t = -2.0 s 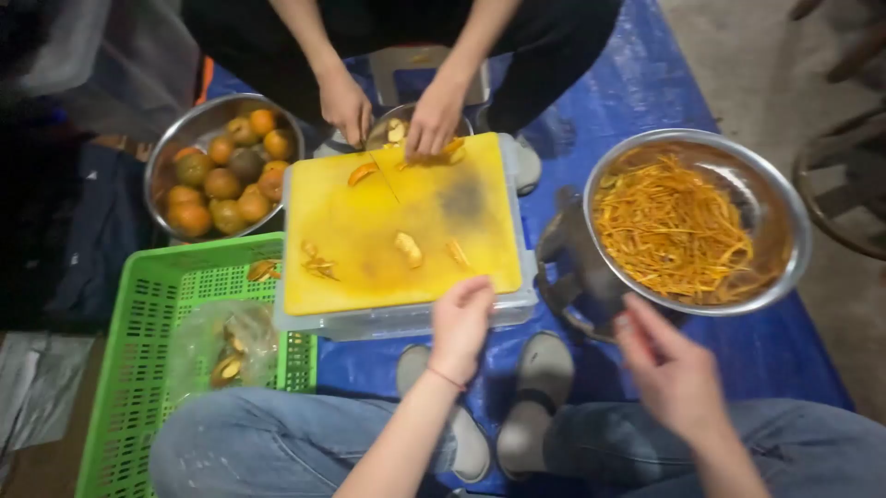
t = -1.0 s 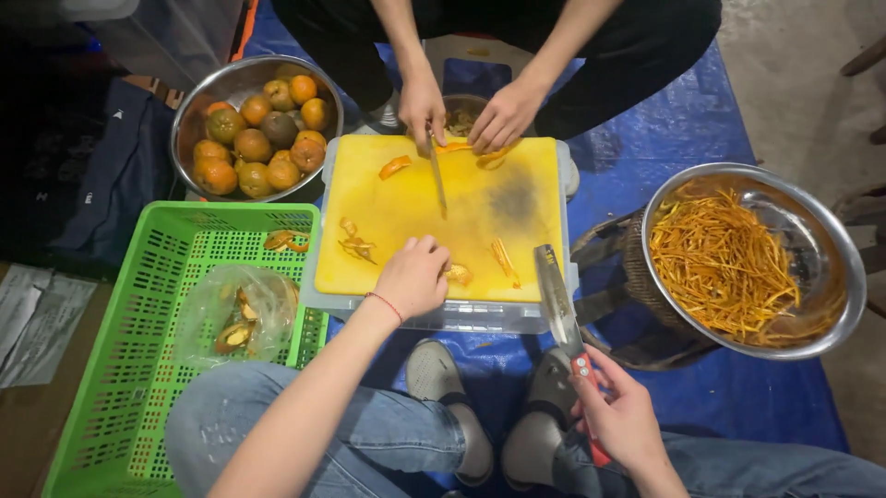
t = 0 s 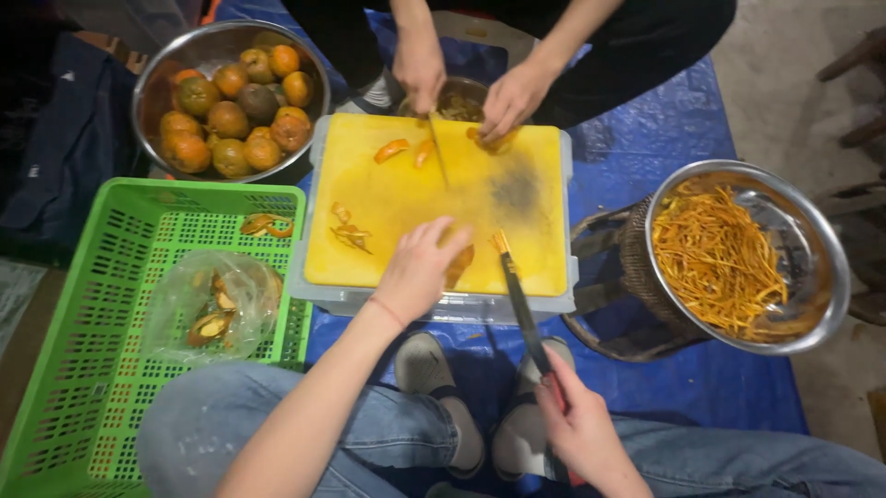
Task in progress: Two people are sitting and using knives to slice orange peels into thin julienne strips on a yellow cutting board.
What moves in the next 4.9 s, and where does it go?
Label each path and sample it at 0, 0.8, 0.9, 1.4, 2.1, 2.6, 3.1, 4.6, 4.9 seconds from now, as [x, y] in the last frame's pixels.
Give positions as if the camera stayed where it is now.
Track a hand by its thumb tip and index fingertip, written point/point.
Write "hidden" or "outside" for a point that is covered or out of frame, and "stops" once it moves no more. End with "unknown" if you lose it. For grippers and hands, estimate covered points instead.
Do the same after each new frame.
red-handled kitchen knife: [532, 336] [498, 295] [499, 297] [498, 295] [493, 284] [498, 297] [492, 284] [514, 266] [499, 296]
short piece of orange peel: [458, 263] [481, 266] [479, 259] [477, 277] [469, 277] stops
left hand: [434, 263]/[468, 231] [479, 276]/[479, 273] [478, 277]/[480, 269] [480, 276]/[475, 274] [479, 275]/[477, 273] [480, 273]/[477, 275] [480, 273]/[474, 274] [483, 274]/[478, 266] [480, 274]/[482, 264]
right hand: [541, 389]/[541, 349] [518, 348]/[511, 314] [520, 344]/[516, 308] [519, 351]/[512, 316] [507, 337]/[504, 299] [520, 351]/[511, 314] [513, 336]/[505, 303] [537, 322]/[528, 286] [526, 347]/[513, 315]

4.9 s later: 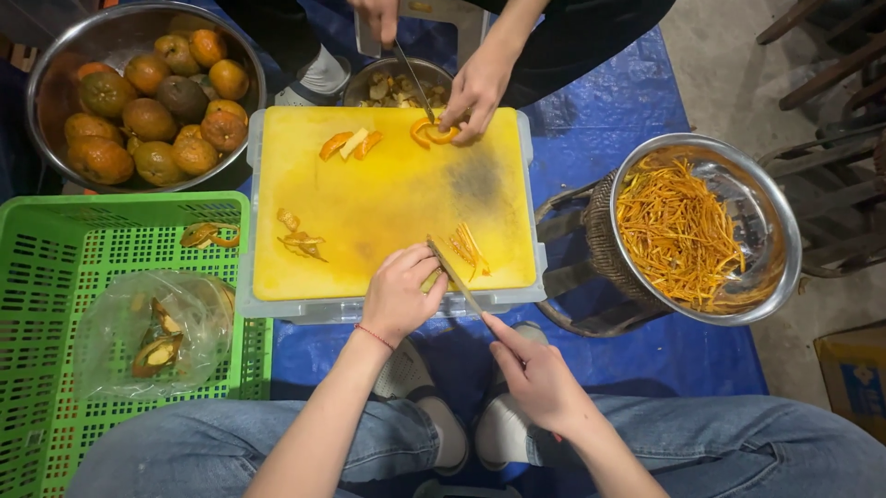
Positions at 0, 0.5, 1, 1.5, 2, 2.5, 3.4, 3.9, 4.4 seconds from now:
red-handled kitchen knife: [467, 295] [449, 269] [467, 298] [467, 300] [467, 299] [443, 268] [443, 268] [461, 295] [464, 296]
right hand: [498, 347]/[483, 313] [469, 317]/[457, 287] [498, 355]/[482, 319] [503, 361]/[488, 327] [500, 353]/[485, 320] [466, 312]/[453, 277] [470, 315]/[457, 283] [494, 349]/[478, 316] [500, 357]/[484, 324]

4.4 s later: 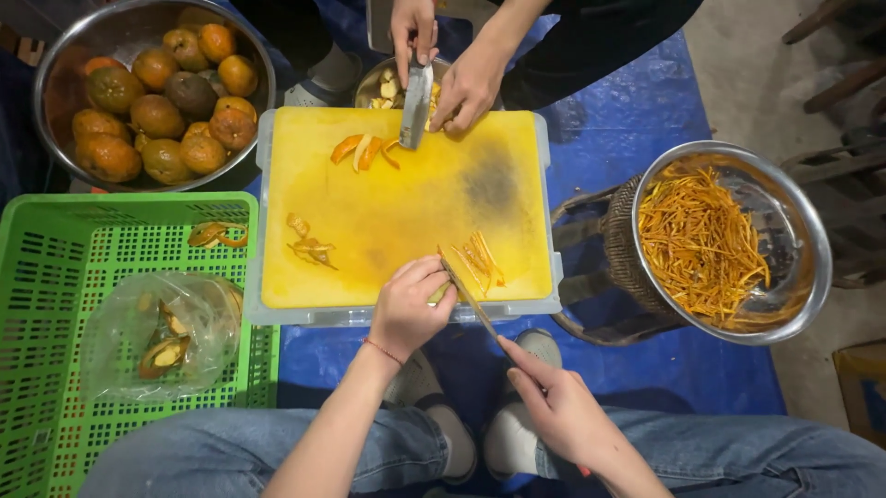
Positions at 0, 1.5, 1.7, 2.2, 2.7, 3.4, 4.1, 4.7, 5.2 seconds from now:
red-handled kitchen knife: [479, 308] [469, 308] [475, 313] [475, 308] [475, 295] [482, 316] [468, 291] [480, 315] [484, 318]
right hand: [516, 374]/[498, 338] [502, 362]/[486, 326] [506, 366]/[492, 329] [505, 362]/[492, 324] [497, 336]/[479, 312] [509, 355]/[491, 319] [487, 332]/[474, 304] [505, 353]/[489, 319] [512, 356]/[493, 324]

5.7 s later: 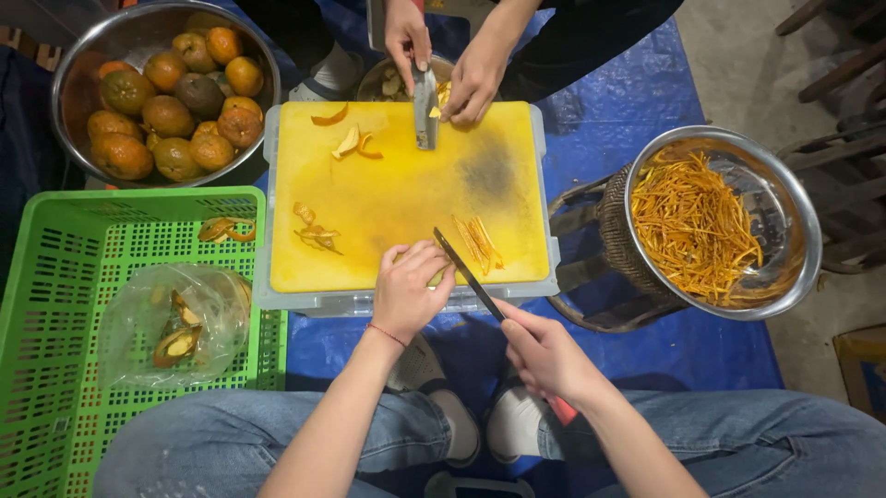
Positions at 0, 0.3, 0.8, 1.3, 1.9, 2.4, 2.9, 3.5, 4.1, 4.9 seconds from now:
red-handled kitchen knife: [483, 296] [496, 297] [488, 302] [476, 291] [511, 290] [504, 272] [485, 279] [540, 280] [548, 334] [537, 313]
left hand: [454, 265]/[453, 267] [451, 266]/[451, 268] [450, 267]/[449, 269] [452, 267]/[450, 269] [459, 256]/[458, 262] [435, 256]/[458, 233] [444, 259]/[475, 233] [449, 257]/[453, 243] [491, 274]/[496, 266] [471, 279]/[494, 238]
right hand: [510, 327]/[487, 305] [517, 324]/[499, 296] [515, 332]/[494, 305] [501, 320]/[479, 300] [533, 315]/[509, 287] [523, 327]/[518, 290] [502, 330]/[498, 295] [558, 317]/[550, 289] [573, 361]/[553, 349] [560, 338]/[537, 320]

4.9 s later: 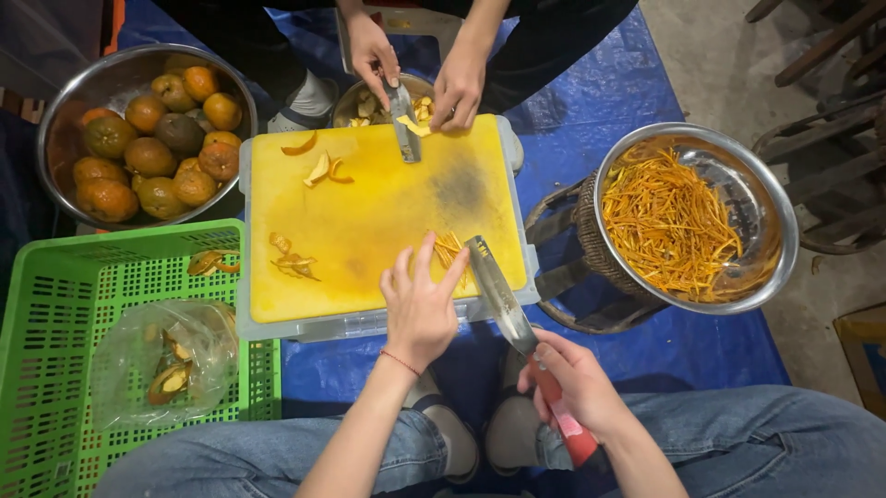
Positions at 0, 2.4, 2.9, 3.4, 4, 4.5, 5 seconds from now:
red-handled kitchen knife: [514, 324] hidden hidden [493, 332] [500, 347] [430, 329] [404, 313]
long curled orange peel: [170, 379] [167, 350] [161, 350] [20, 446] [350, 276] [359, 302] [349, 298]
left hand: [446, 295]/[465, 252] [178, 386]/[188, 383] [170, 387]/[170, 386] [43, 404]/[44, 418] [334, 281]/[355, 259] [354, 309]/[357, 332] [340, 315]/[343, 337]

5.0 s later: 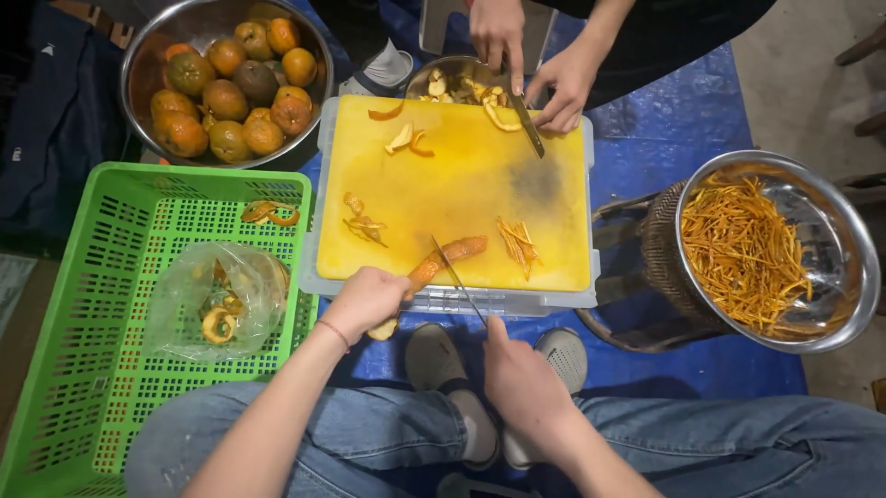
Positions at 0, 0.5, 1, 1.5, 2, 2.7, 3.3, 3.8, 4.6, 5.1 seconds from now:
red-handled kitchen knife: [468, 296] [462, 309] [458, 306] [493, 287] [519, 258] [488, 323] [509, 278] [491, 254] [473, 303] [484, 239]
long curled orange peel: [422, 271] [408, 276] [392, 306] [456, 348] [439, 288] [439, 275] [480, 341] [435, 275] [416, 276] [446, 298]
left hand: [407, 286]/[407, 307] [418, 260]/[412, 264] [409, 291]/[380, 306] [468, 345]/[469, 336] [426, 286]/[425, 286] [432, 273]/[427, 272] [481, 346]/[493, 328] [423, 277]/[411, 287] [397, 275]/[414, 289] [442, 317]/[435, 321]
right hand: [496, 354]/[491, 332] [481, 361]/[480, 334] [481, 357]/[486, 354] [465, 338]/[483, 325] [509, 289]/[513, 269] [509, 371]/[506, 351] [486, 335]/[497, 311] [487, 295]/[487, 270] [481, 344]/[473, 326] [465, 289]/[473, 259]

